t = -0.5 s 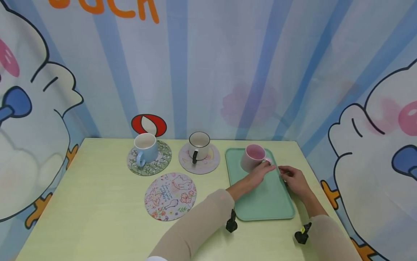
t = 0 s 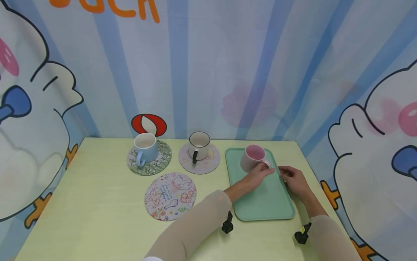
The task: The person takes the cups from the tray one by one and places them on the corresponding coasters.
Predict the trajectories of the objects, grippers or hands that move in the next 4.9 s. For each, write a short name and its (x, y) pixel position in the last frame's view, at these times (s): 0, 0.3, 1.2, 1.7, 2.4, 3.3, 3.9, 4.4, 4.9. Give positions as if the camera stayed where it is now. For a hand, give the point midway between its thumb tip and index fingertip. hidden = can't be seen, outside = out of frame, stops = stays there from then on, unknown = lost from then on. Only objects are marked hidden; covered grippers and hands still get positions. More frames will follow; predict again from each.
pink mug: (253, 157) (252, 157) (252, 158) (252, 159) (255, 162) (248, 160) (246, 163) (236, 161) (229, 161)
left hand: (267, 166) (260, 169) (245, 162) (243, 159) (245, 163) (238, 162) (234, 166) (226, 165) (219, 166)

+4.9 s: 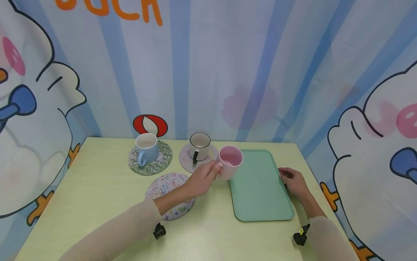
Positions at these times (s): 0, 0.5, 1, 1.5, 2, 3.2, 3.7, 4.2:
pink mug: (229, 162) (219, 163) (200, 163) (186, 171) (178, 175) (171, 182) stops
left hand: (219, 166) (210, 168) (190, 168) (179, 175) (172, 178) (168, 189) (169, 192) (169, 193)

